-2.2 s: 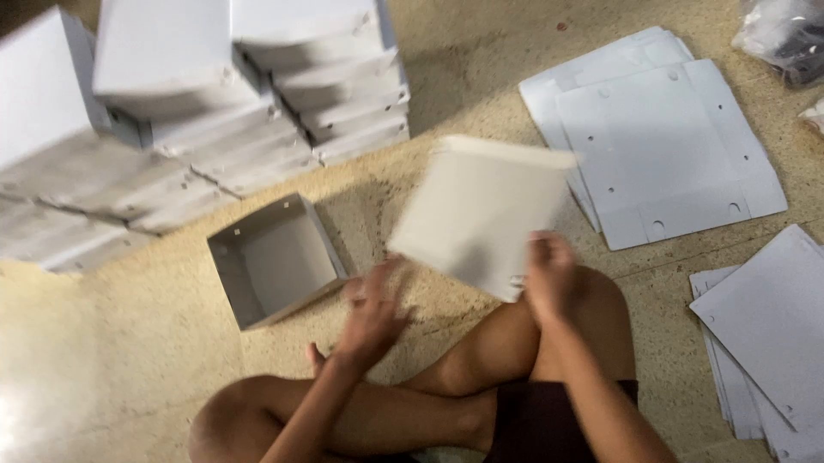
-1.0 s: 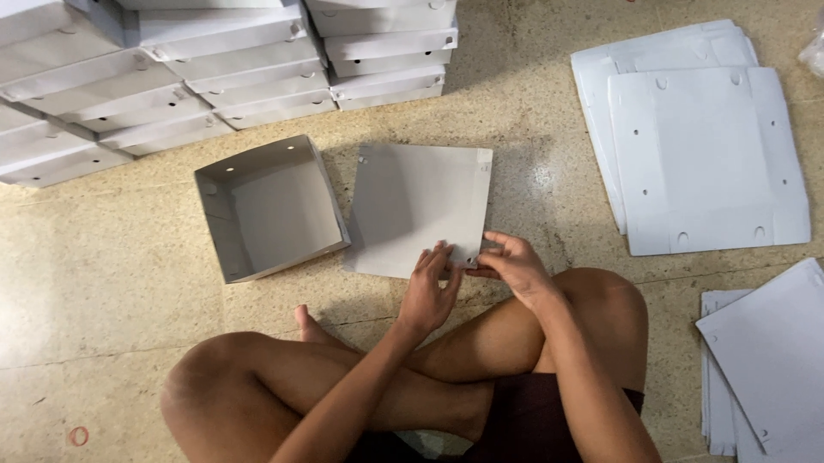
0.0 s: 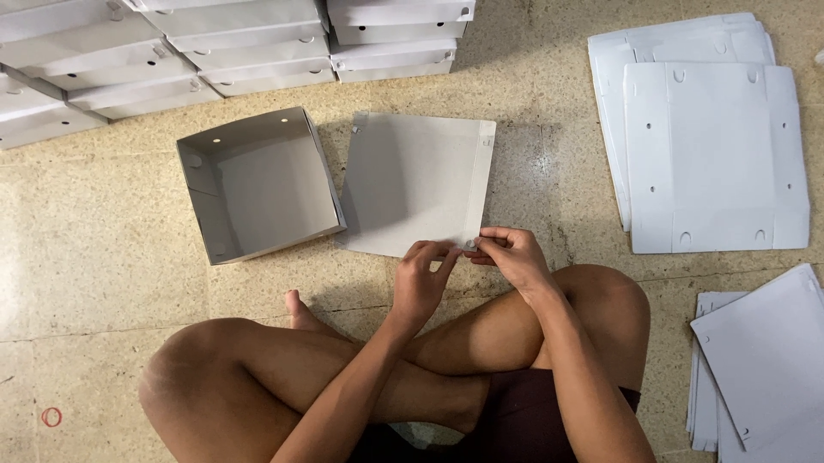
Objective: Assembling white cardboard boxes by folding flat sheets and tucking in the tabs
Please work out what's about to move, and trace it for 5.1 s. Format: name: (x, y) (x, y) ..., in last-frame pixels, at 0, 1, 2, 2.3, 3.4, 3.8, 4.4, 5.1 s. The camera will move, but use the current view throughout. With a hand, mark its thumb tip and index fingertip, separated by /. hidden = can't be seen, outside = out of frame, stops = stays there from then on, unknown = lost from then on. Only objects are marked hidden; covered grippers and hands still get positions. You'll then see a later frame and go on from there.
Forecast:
shallow white cardboard box lid: (416, 185) (419, 189) (413, 183) (407, 181) (403, 200) (404, 202) stops
left hand: (458, 252)/(453, 253) (465, 258)/(466, 239) (461, 250)/(464, 248) (461, 247)/(460, 245) (463, 257)/(462, 251) (457, 259)/(458, 261) stops
right hand: (478, 239)/(478, 238) (466, 246)/(473, 238) (470, 249)/(478, 220) (470, 252)/(474, 226) (471, 255)/(471, 245) (474, 259)/(474, 241) (468, 263)/(475, 243) (480, 263)/(483, 264)

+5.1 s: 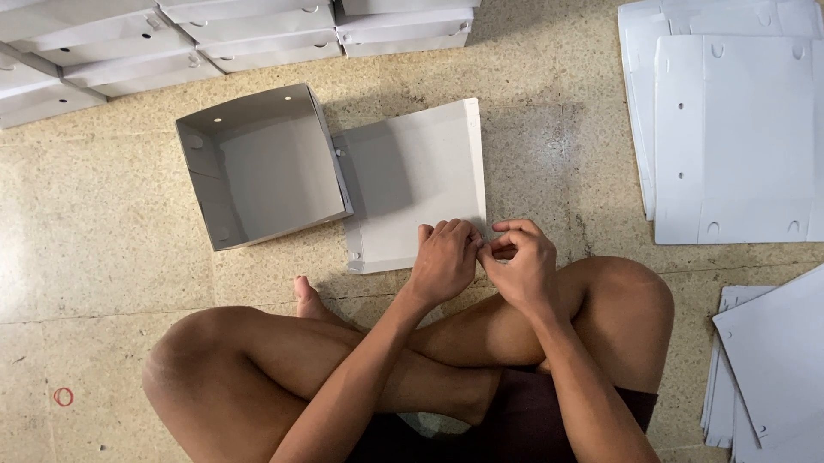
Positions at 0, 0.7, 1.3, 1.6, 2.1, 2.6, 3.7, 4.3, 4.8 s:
shallow white cardboard box lid: (412, 188) (415, 187) (414, 192) (418, 202) (434, 241) (454, 260) (425, 249) (415, 259) (414, 260)
left hand: (477, 244)/(472, 248) (479, 245)/(476, 246) (475, 246)/(471, 248) (477, 261)/(474, 259) (462, 282)/(468, 273) (472, 175)/(489, 175) (491, 186)/(490, 179) (482, 217)/(477, 197) (487, 227)/(488, 216)
right hand: (490, 248)/(493, 249) (489, 246)/(494, 246) (488, 251)/(495, 251) (491, 238)/(496, 227) (512, 214)/(522, 190) (508, 202)/(511, 188) (490, 216)/(504, 187) (499, 215)/(493, 212) (496, 220)/(495, 220)

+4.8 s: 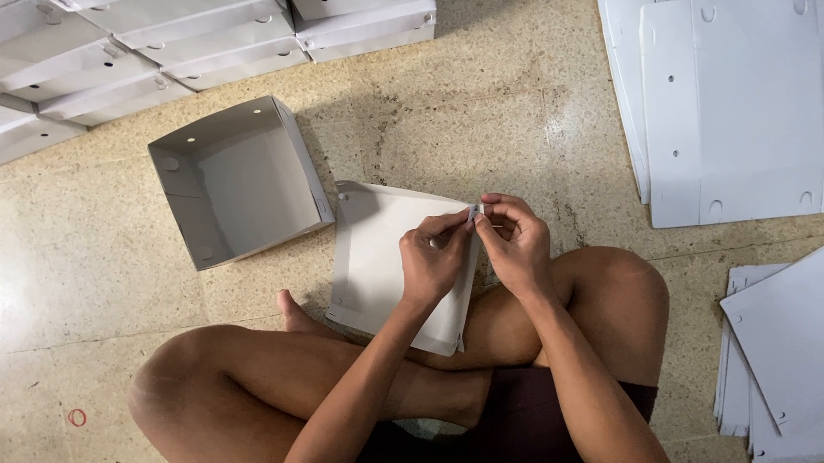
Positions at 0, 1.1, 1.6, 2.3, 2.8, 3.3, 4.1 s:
shallow white cardboard box lid: (400, 265) (418, 210) (446, 200) (461, 192) (451, 271) (446, 272) (446, 264)
left hand: (470, 227)/(471, 215) (495, 228)/(506, 227) (428, 302)/(420, 263) (451, 280)/(449, 271) (507, 370)/(493, 340) (497, 369)/(498, 370) (501, 351)/(505, 349)
right hand: (481, 218)/(480, 218) (507, 229)/(500, 209) (536, 231)/(533, 230) (535, 226)/(576, 192) (507, 365)/(507, 354) (499, 366)/(503, 355) (508, 362)/(513, 358)

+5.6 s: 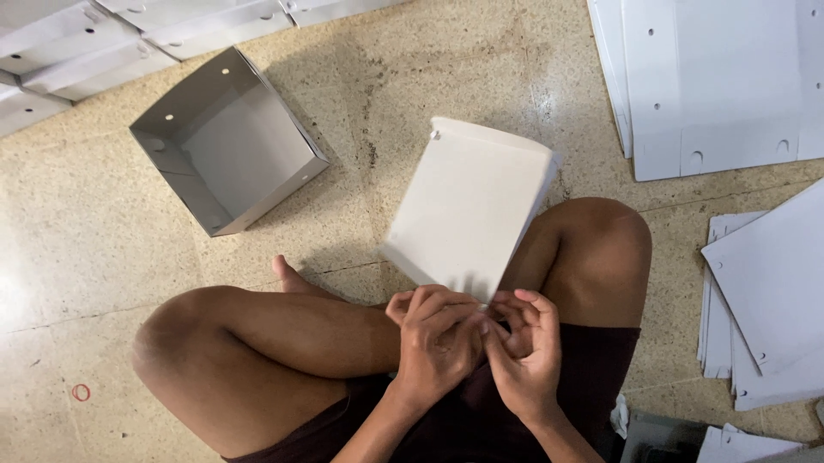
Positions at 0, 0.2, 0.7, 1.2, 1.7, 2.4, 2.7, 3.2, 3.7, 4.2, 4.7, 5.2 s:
shallow white cardboard box lid: (471, 210) (510, 243) (451, 313) (449, 384) (460, 397) (468, 398) (463, 405) (460, 394) (512, 275) (477, 240) (424, 213) (415, 240)
left hand: (481, 323)/(484, 319) (436, 340)/(451, 325) (317, 348)/(305, 290) (339, 375)/(342, 306) (366, 326)/(347, 276) (357, 314)/(381, 297) (355, 317)/(387, 309) (365, 320)/(382, 292) (346, 301)/(294, 242) (505, 323)/(510, 283) (427, 318)/(442, 279) (472, 326)/(472, 300)
right hand: (480, 335)/(511, 293) (557, 301)/(547, 288) (536, 282)/(535, 221) (539, 345)/(544, 281) (563, 311)/(518, 278) (542, 289)/(514, 281) (531, 297)/(510, 284) (525, 287)/(505, 279) (631, 275)/(614, 245) (566, 251)/(561, 228) (514, 255)/(515, 246) (479, 318)/(478, 308)

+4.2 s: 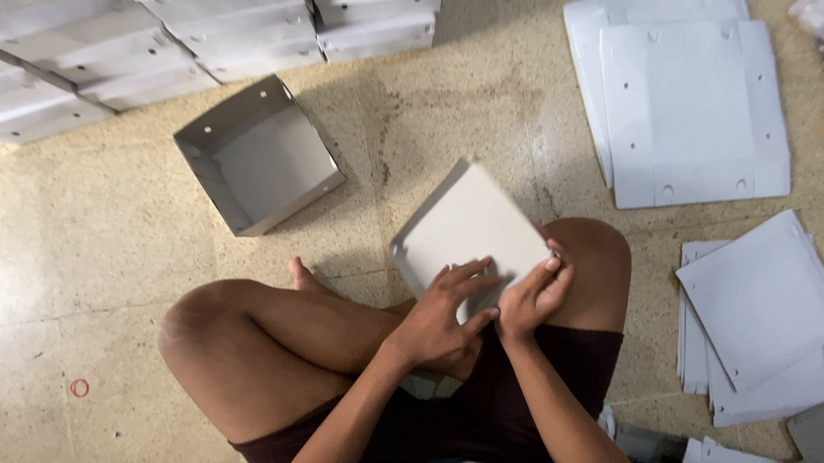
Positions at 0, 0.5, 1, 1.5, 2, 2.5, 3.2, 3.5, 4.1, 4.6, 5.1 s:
shallow white cardboard box lid: (474, 240) (427, 221) (419, 241) (418, 243) (418, 243) (417, 242) (415, 241) (412, 241) (433, 266) (427, 274) (414, 276)
left hand: (497, 314)/(501, 281) (426, 315)/(441, 280) (468, 318)/(469, 293) (467, 324)/(463, 300) (463, 315)/(465, 303) (464, 316)/(466, 301) (462, 315)/(464, 300) (460, 310)/(465, 299) (463, 348)/(476, 320) (461, 256)/(462, 252) (469, 271)/(471, 266)
right hand: (548, 248)/(544, 230) (505, 259)/(506, 252) (474, 313)/(473, 305) (471, 314)/(471, 306) (469, 313)/(471, 311) (470, 317)/(470, 311) (466, 318)/(467, 308) (464, 327)/(463, 310) (487, 252)/(504, 226) (470, 281)/(482, 262) (479, 268)/(483, 265)

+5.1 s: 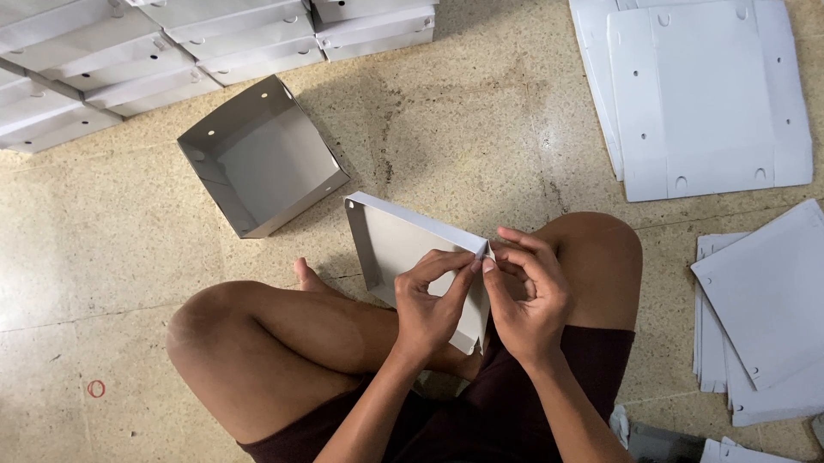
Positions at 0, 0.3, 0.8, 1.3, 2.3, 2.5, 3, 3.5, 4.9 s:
shallow white cardboard box lid: (420, 270) (419, 269) (408, 266) (420, 256) (440, 206) (446, 207) (445, 212) (445, 211) (441, 202)
left hand: (476, 264)/(477, 259) (477, 266)/(478, 260) (473, 257)/(471, 250) (471, 256)/(476, 260) (483, 272)/(486, 266) (405, 266)/(416, 222) (381, 264)/(375, 249) (381, 265)/(386, 264) (384, 258)/(390, 251)
right hand: (486, 261)/(489, 258) (486, 260)/(492, 261) (473, 272)/(466, 254) (493, 280)/(495, 242) (493, 283)/(498, 261) (504, 275)/(508, 265) (507, 274)/(507, 261) (506, 268)/(511, 256) (528, 204)/(517, 214)

